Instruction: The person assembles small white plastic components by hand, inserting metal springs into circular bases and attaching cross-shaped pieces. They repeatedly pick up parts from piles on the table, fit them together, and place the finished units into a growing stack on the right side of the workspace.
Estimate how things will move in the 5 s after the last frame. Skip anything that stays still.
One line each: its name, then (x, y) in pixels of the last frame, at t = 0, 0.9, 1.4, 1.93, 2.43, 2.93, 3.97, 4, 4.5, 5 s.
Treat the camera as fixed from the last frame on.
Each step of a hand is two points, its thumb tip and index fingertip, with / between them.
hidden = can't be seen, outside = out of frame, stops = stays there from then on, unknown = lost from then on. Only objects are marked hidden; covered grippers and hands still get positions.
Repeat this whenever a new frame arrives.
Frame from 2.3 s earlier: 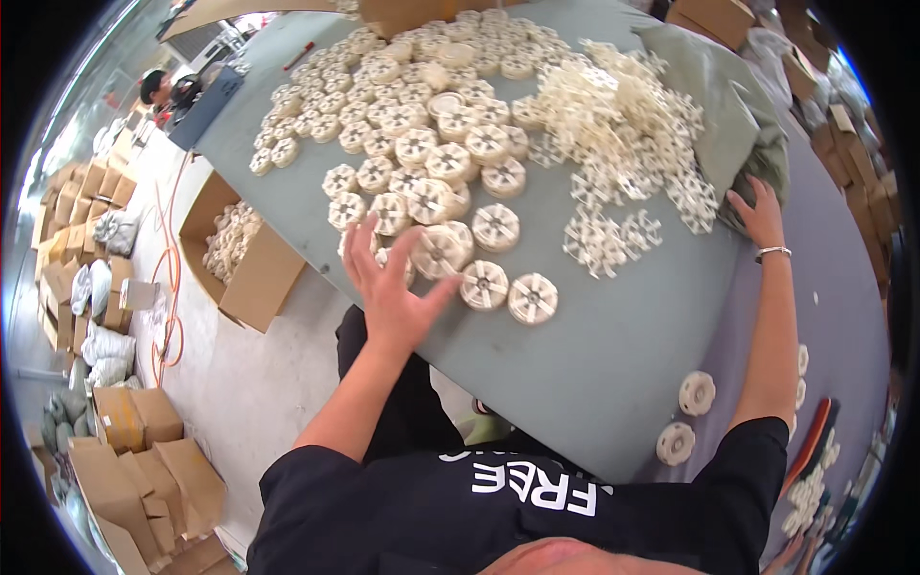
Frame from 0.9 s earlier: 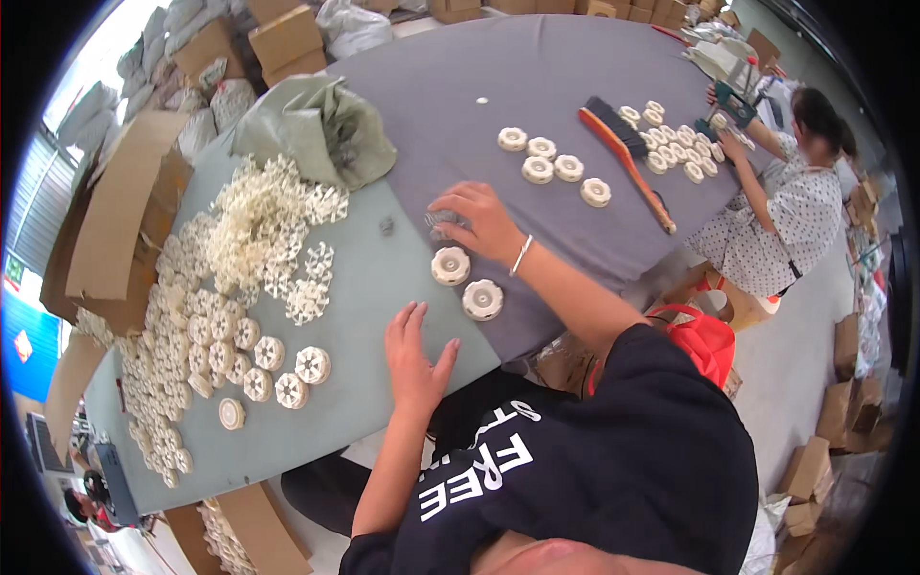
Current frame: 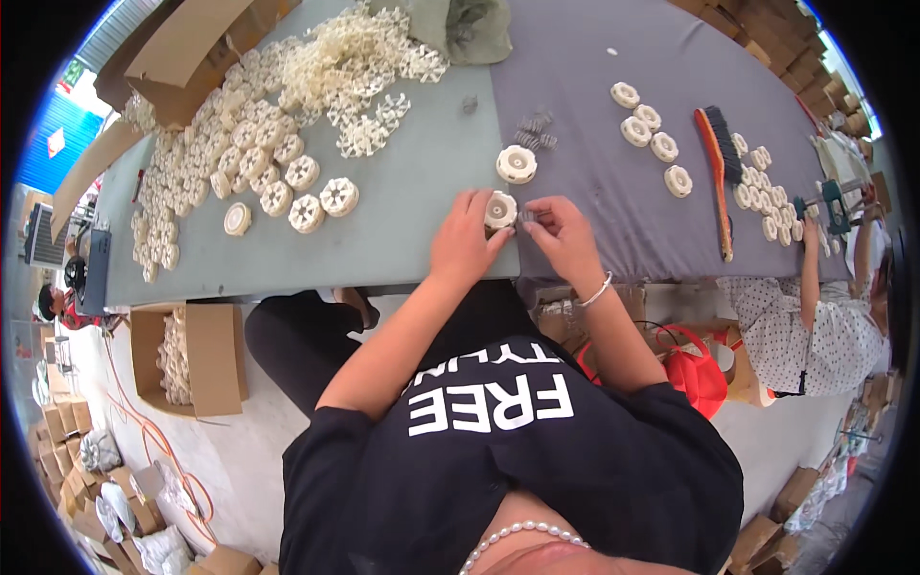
white round plastic base: (499, 210) (442, 227) stops
white round plastic base: (516, 164) (516, 164) (516, 164) (516, 164) (516, 164) (507, 173) (435, 186) stops
white round plastic base: (635, 131) (635, 131) (635, 131) (635, 131) (635, 131) (511, 114) (449, 103) stops
white round plastic base: (625, 95) (625, 95) (625, 95) (625, 95) (625, 95) (529, 86) (473, 83) stops
white round plastic base: (647, 116) (647, 116) (647, 116) (647, 116) (647, 116) (547, 113) (501, 103) stops
white round plastic base: (664, 147) (664, 147) (664, 147) (664, 147) (598, 147) (566, 151) stops
white round plastic base: (677, 181) (677, 181) (677, 181) (677, 181) (622, 192) (586, 191) stops
bunch of metal springs: (469, 105) (449, 112) (419, 150) (409, 163) hidden hidden (399, 144) (404, 139) (412, 131) (413, 152)
left hand: (509, 235)/(489, 194) (429, 163)/(417, 145) (409, 148)/(430, 155) (405, 148)/(420, 161) (425, 187)/(436, 173) (508, 206)/(500, 166) (410, 158)/(412, 144) (414, 155)/(413, 139) (413, 145)/(423, 141) (421, 149)/(431, 164)
right hand: (529, 223)/(531, 209) (443, 129)/(446, 118) (441, 161)/(437, 150) (518, 126)/(511, 107) (638, 130)/(633, 129) (530, 73)/(527, 73) (445, 174)/(448, 158) (443, 164)/(449, 147) (437, 136)/(434, 117) (446, 134)/(441, 113)

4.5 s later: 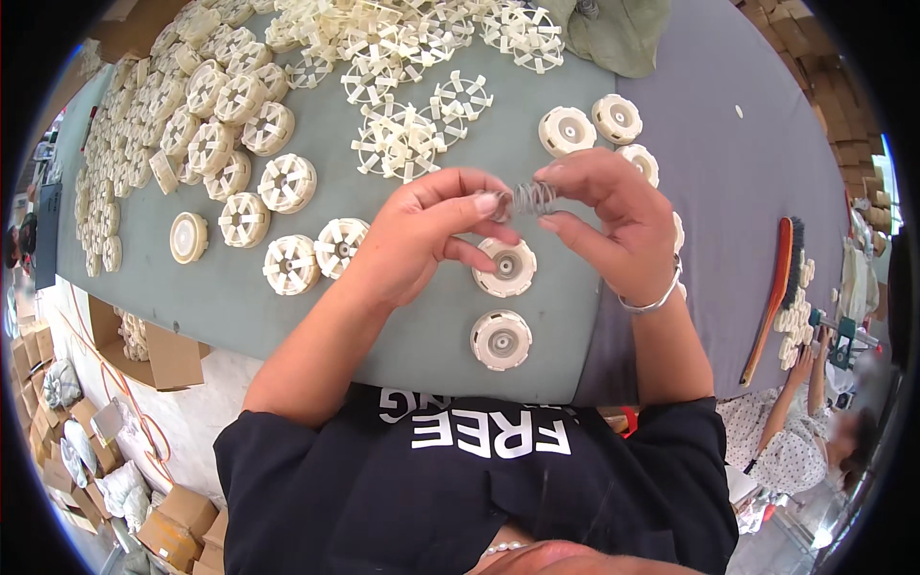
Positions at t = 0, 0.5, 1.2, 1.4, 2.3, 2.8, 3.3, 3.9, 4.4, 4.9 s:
white round plastic base: (566, 131) (566, 131) (566, 131) (563, 136) (531, 191) stops
bunch of metal springs: (515, 201) (506, 244) (488, 222) (484, 218) (452, 190) (454, 181) (480, 183) (639, 165) hidden hidden
tangled cluster of metal springs: (673, 216) (673, 216) (673, 216) (673, 216) (673, 216) (673, 216) (673, 216) (673, 216) (582, 264) (582, 264)
left hand: (497, 204)/(508, 188) (513, 225)/(515, 241) (502, 218)/(510, 215) (500, 217)/(508, 211) (432, 139)/(484, 151) (448, 174)/(481, 150) (455, 159)/(489, 167) (473, 191)/(496, 189) (510, 239)/(527, 218) (553, 264)/(565, 253)
right hand: (546, 212)/(554, 178) (561, 211)/(569, 175) (598, 132)/(587, 106) (579, 124)/(565, 104) (546, 137)/(553, 112) (555, 143)/(548, 117) (524, 176)/(527, 141) (644, 173)/(648, 153) (564, 257)/(562, 220) (602, 275)/(617, 249)

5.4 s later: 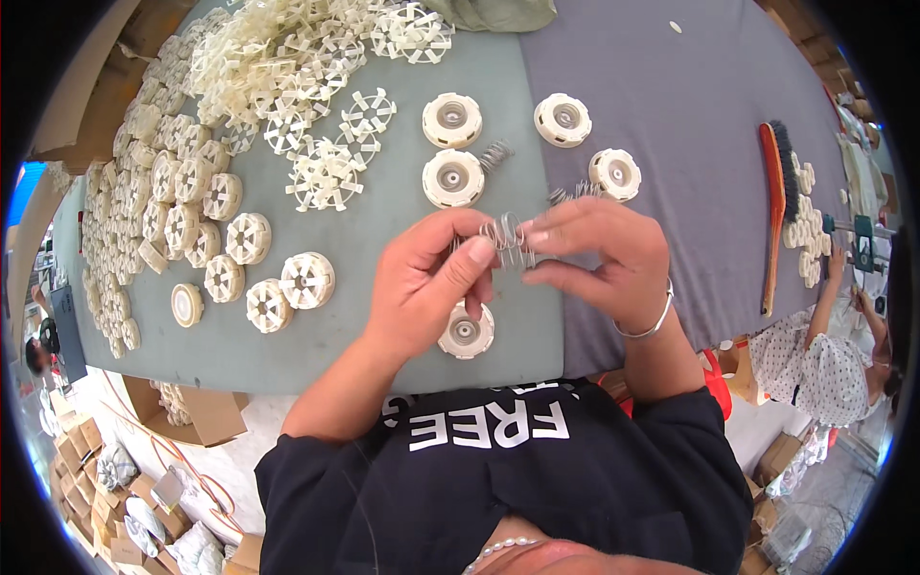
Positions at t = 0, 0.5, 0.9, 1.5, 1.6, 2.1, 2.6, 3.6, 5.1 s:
orange-handled brush: (776, 201) (776, 201) (776, 201) (776, 201) (777, 195) (801, 319) (807, 269) (797, 163) (761, 79)
white round plastic base: hidden hidden hidden hidden hidden hidden hidden (766, 238) (709, 278)
tangled cluster of metal springs: (503, 241) (476, 242) (489, 288) (467, 264) (463, 253) hidden hidden hidden (523, 248)
left hand: (481, 247)/(499, 239) (454, 231)/(478, 235) (514, 288)/(524, 276) (463, 254)/(474, 241) (454, 246)/(466, 231) (389, 240)/(395, 229) (425, 235)/(432, 227) (440, 231)/(446, 223) (492, 272)/(498, 249)
right hand: (529, 274)/(536, 241) (621, 179)/(625, 160) (573, 280)/(572, 254) (761, 248)/(783, 240) (758, 264)/(776, 253) (775, 333)/(781, 333) (782, 299)/(789, 296) (790, 213)/(794, 202) (763, 122)/(759, 116)

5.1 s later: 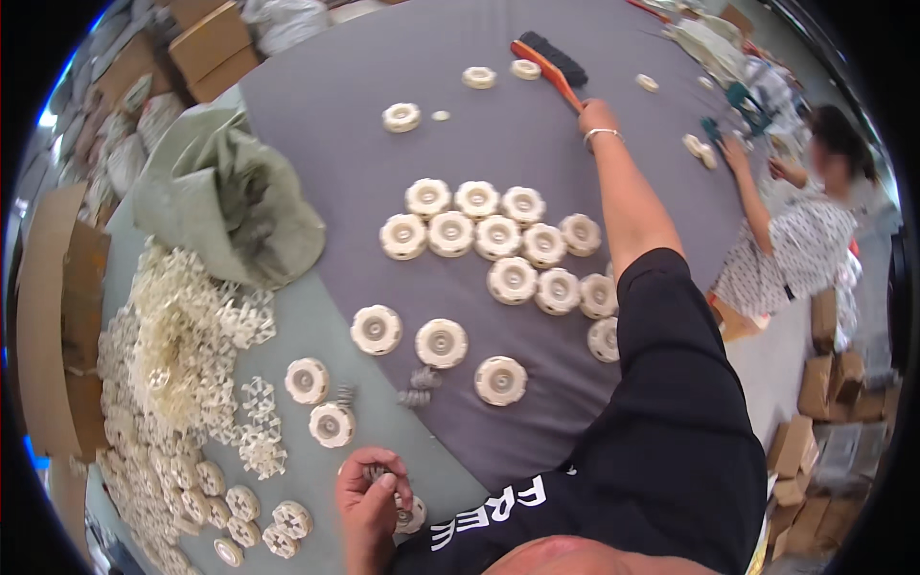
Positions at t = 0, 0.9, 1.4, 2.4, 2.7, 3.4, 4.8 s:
orange-handled brush: (555, 72) (511, 223) stops
white round plastic base: (605, 339) (605, 339) (605, 339) (500, 393) (491, 440) (493, 430) (493, 430)
tangled cluster of metal springs: (377, 474) (388, 469) (500, 511) (501, 488) (492, 492) (497, 499) (515, 507)
left hand: (390, 476)/(387, 457) (386, 475)/(380, 439) (501, 519)/(511, 493) (485, 493)/(499, 466) (488, 500)/(491, 476) (497, 508)/(483, 488) (492, 495)/(517, 506)
right hand: (583, 111)/(578, 108) (497, 340)/(479, 323) (577, 324)/(589, 297) (521, 380)/(507, 366) (514, 441)/(503, 422) (513, 504)/(497, 488) (511, 513)/(521, 506)

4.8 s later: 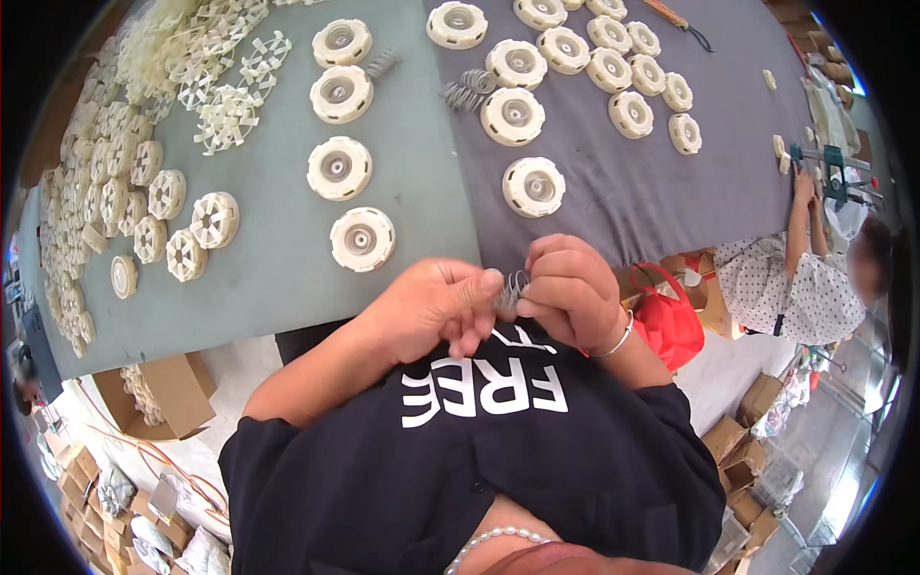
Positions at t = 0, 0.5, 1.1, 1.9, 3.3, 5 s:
white round plastic base: (684, 134) (684, 134) (684, 134) (642, 84) (682, 123) (682, 123)
tangled cluster of metal springs: (512, 292) (507, 312) (521, 259) hidden hidden hidden
small clump of metal springs: (469, 89) (469, 89) (469, 89) (469, 89) (493, 216) (479, 192)
left hand: (491, 262)/(504, 300) (498, 295)/(493, 332) (501, 249)/(512, 276) unknown
right hand: (507, 295)/(529, 285) (621, 136)/(639, 123) (529, 247)/(528, 222) (617, 89)/(620, 68) (501, 226)/(512, 211) (531, 216)/(543, 177)

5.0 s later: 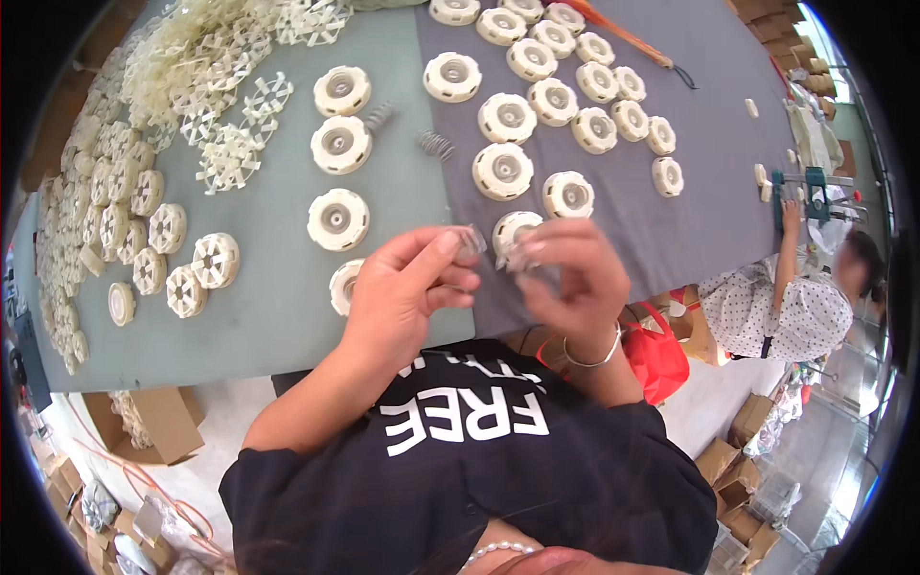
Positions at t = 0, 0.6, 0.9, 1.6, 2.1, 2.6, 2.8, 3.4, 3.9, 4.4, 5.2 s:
white round plastic base: (667, 177) (667, 177) (622, 191) stops
white round plastic base: (660, 135) (660, 135) (660, 135) (664, 134) (664, 131) (664, 131) (664, 131) (630, 116) (666, 128) stops
small clump of metal springs: (471, 241) (449, 251) (476, 259) hidden hidden hidden hidden hidden hidden hidden hidden
interlocked metal springs: (436, 145) (436, 145) (436, 145) (436, 145) (455, 186) (484, 255) (466, 269) (471, 245) (506, 266) (469, 240) (501, 238)
left hand: (444, 238)/(461, 235) (434, 240)/(455, 239) (469, 265)/(478, 242) (432, 228)/(453, 186) (462, 206)/(469, 172) (451, 220)/(484, 254) (459, 237)/(491, 236) (479, 252)/(497, 216) (498, 272)/(503, 235) (466, 245)/(481, 219) (483, 266)/(487, 223)
right hand: (522, 269)/(533, 234) (658, 217)/(655, 194) (625, 207)/(633, 187) (679, 147)/(683, 133) (595, 190)/(591, 167) (518, 291)/(538, 256) (533, 293)/(555, 240) (638, 120)/(644, 109) (520, 284)/(522, 242) (624, 128)/(631, 107) (510, 258)/(507, 220)

